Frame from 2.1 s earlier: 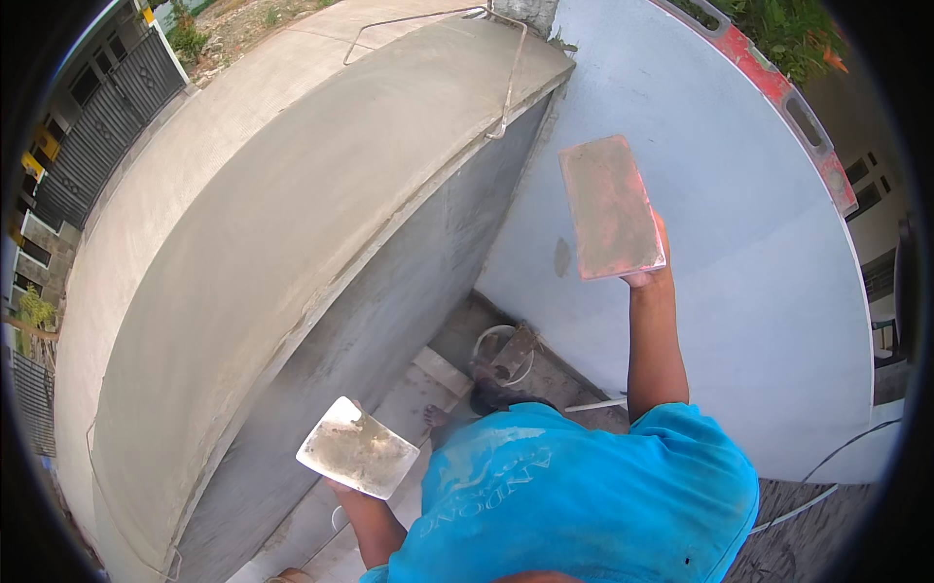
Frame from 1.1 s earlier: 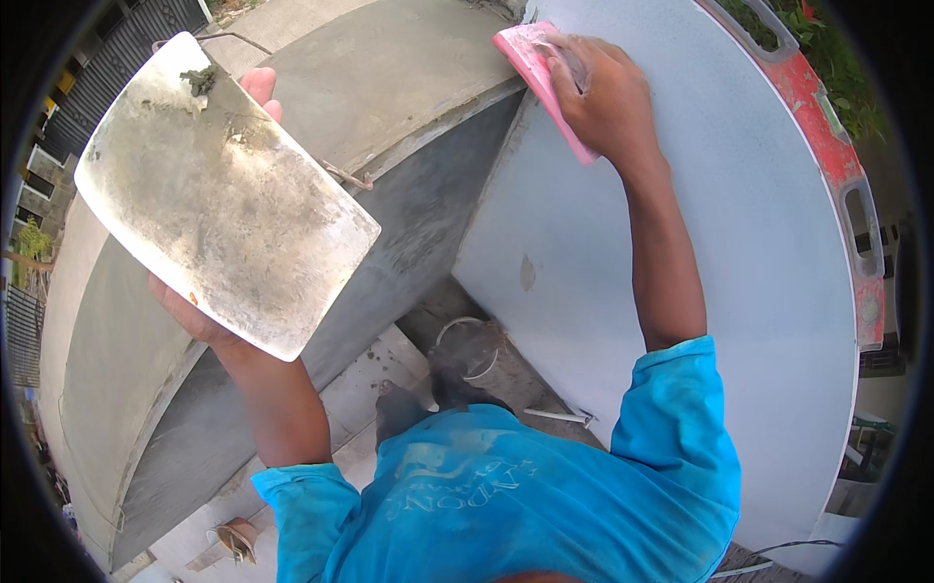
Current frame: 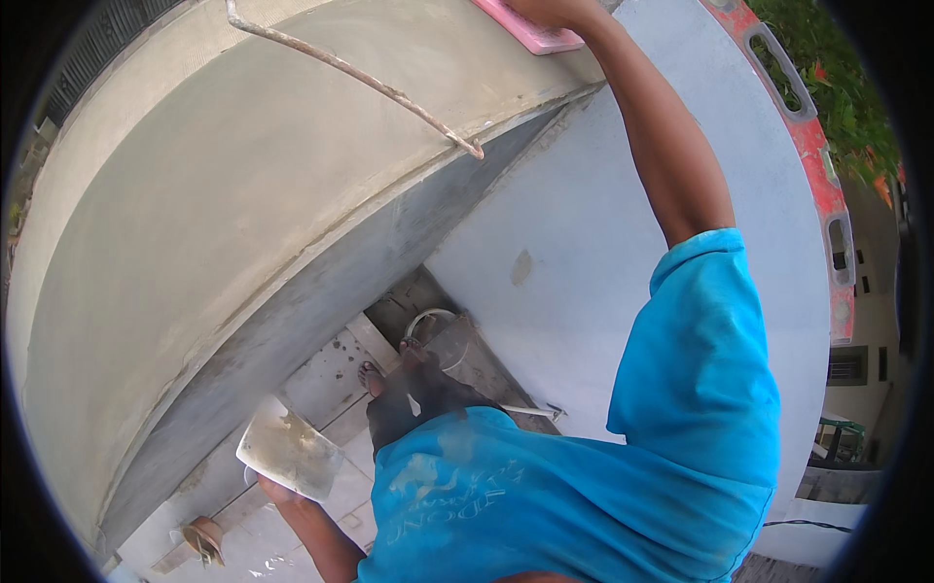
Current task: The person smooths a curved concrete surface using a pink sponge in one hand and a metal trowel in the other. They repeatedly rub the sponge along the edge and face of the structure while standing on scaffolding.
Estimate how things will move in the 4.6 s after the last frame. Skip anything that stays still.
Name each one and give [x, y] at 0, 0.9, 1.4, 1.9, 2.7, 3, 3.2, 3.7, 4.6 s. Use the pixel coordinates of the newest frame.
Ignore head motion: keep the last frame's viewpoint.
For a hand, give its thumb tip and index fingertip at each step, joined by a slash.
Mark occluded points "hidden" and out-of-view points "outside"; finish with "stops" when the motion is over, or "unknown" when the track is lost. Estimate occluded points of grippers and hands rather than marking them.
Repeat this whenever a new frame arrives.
pink sponge float: [528, 26] [603, 112] [514, 64] outside [494, 5] [673, 86] [602, 10] [676, 69] [621, 10]
cement-stained metal trowel: [289, 449] [305, 424] [317, 410] [330, 404] [356, 374] [366, 372] [370, 363] [397, 347] [425, 318]
left hand: [254, 451]/[264, 422] [277, 421]/[289, 398] [289, 406]/[303, 381] [297, 404]/[309, 379] [327, 369]/[339, 346] [335, 368]/[348, 345] [344, 357]/[358, 336] [369, 338]/[381, 315] [400, 308]/[415, 289]
right hand: outside [580, 70]/[562, 52] [497, 32]/[480, 14] outside outside [653, 57]/[639, 50] outside [664, 53]/[648, 43] outside

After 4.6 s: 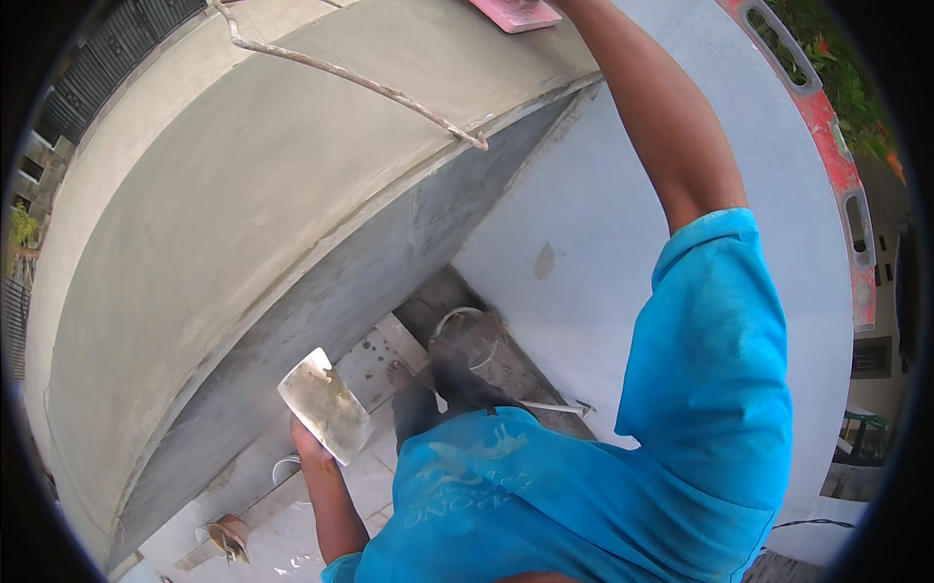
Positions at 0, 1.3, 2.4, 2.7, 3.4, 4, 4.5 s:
pink sponge float: [515, 13] [617, 49] [535, 10] [611, 76] [627, 82] [605, 51] [547, 8]
cement-stained metal trowel: [324, 405] [368, 389] [365, 373] [371, 382] [382, 388] stops
left hand: [300, 398]/[317, 378] [341, 387]/[350, 367] [336, 368]/[349, 346] [343, 377]/[355, 354] [352, 386]/[366, 365] [356, 386]/[371, 365] [352, 383]/[363, 363]
right hand: outside [597, 25]/[584, 24] outside [605, 56]/[591, 44] [619, 57]/[610, 48] [594, 27]/[588, 23] outside

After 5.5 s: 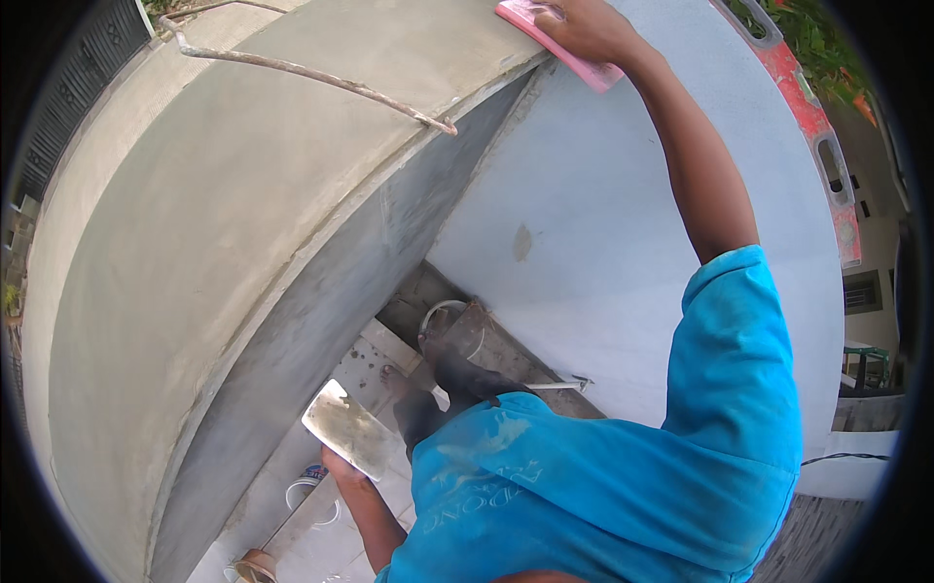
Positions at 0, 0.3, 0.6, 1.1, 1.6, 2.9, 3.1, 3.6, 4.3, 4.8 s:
pink sponge float: [560, 45] [541, 21] [515, 6] outside [551, 52] [532, 124] [534, 124] [545, 132] [453, 378] [474, 372]
cement-stained metal trowel: [347, 430] [347, 423] [340, 434] [350, 428] [351, 427] [342, 431] [343, 426] [340, 426] [365, 383] [363, 385]
left hand: [324, 428]/[336, 406] [320, 421]/[333, 399] [316, 431]/[330, 410] [324, 433]/[332, 409] [328, 428]/[335, 407] [314, 427]/[325, 404] [315, 424]/[326, 400] [309, 423]/[324, 397] [327, 381]/[361, 348] [331, 387]/[352, 347]
right hand: [547, 19]/[542, 11] outside outside outside [536, 18]/[516, 9] [558, 114]/[547, 70] [561, 113]/[549, 70] [562, 119]/[548, 74] [471, 371]/[446, 359] [496, 370]/[462, 354]

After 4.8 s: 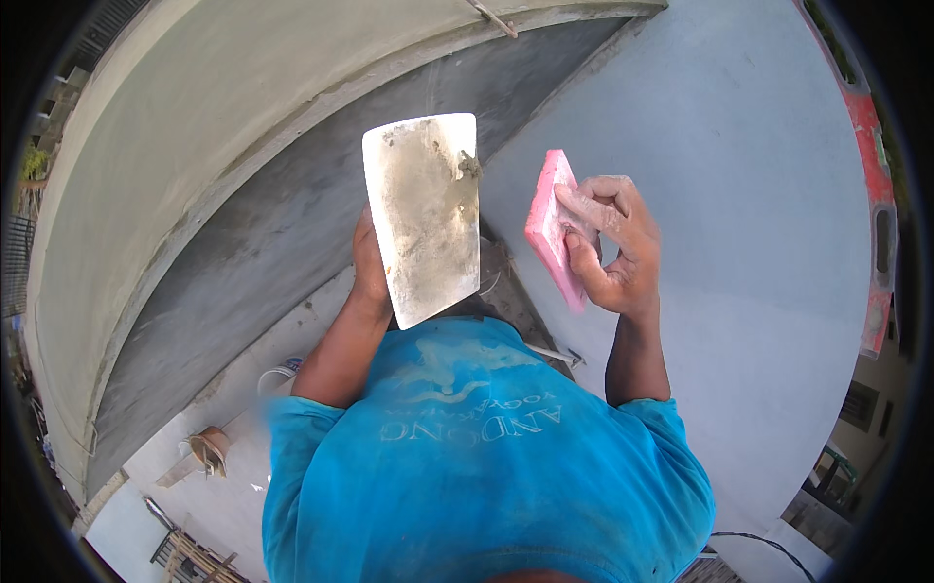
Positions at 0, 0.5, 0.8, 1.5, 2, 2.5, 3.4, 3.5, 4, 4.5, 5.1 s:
pink sponge float: [556, 229] [539, 210] [615, 229] outside outside outside outside outside outside outside [695, 66]
cement-stained metal trowel: [425, 216] [439, 214] [357, 240] [324, 317] [330, 316] [326, 320] [320, 327] [319, 327] [320, 324] [324, 322] [324, 312]
left hand: [390, 203]/[428, 173] [399, 201]/[421, 163] [300, 235]/[330, 193] [283, 314]/[300, 282] [288, 319]/[307, 287] unknown
right hand: [576, 240]/[555, 199] [553, 212]/[514, 185] [624, 198]/[589, 164] outside outside outside outside outside outside outside [669, 16]/[645, 1]

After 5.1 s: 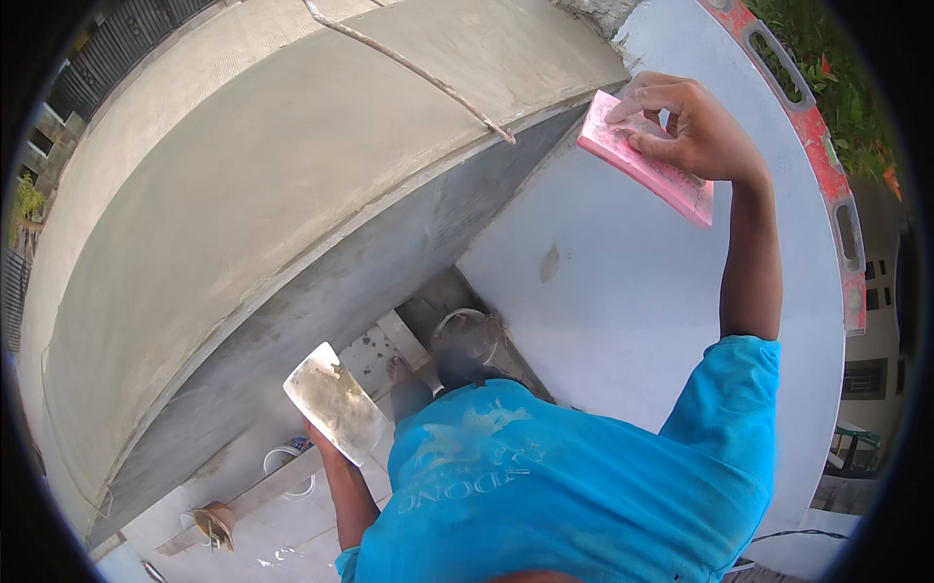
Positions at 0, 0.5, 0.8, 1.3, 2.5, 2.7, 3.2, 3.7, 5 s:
pink sponge float: [647, 157] [493, 71] [624, 78] [606, 131] [486, 326] [456, 337] [649, 202] [505, 16] [522, 1]
cement-stained metal trowel: [334, 402] [336, 397] [333, 400] [330, 406] [386, 352] [388, 362] [357, 366] [367, 390] [373, 392]
left hand: [302, 393]/[314, 370] [297, 387]/[315, 362] [299, 390]/[313, 366] [300, 393]/[312, 371] [352, 377]/[346, 318] [362, 382]/[356, 323] [334, 379]/[320, 341] [333, 409]/[324, 378] [341, 410]/[337, 383]
right hand: [620, 112]/[599, 98] [466, 27]/[447, 18] [628, 65]/[611, 48] [581, 97]/[559, 84] [501, 314]/[461, 299] [473, 326]/[429, 316] [641, 166]/[610, 127] outside outside

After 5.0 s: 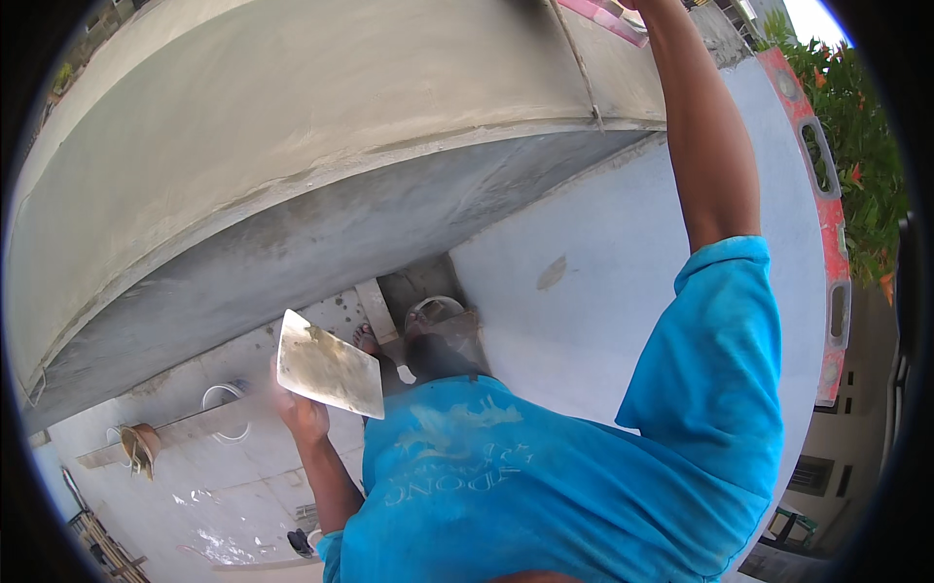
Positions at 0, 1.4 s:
pink sponge float: [606, 15] [687, 135]
right hand: outside [667, 88]/[651, 68]

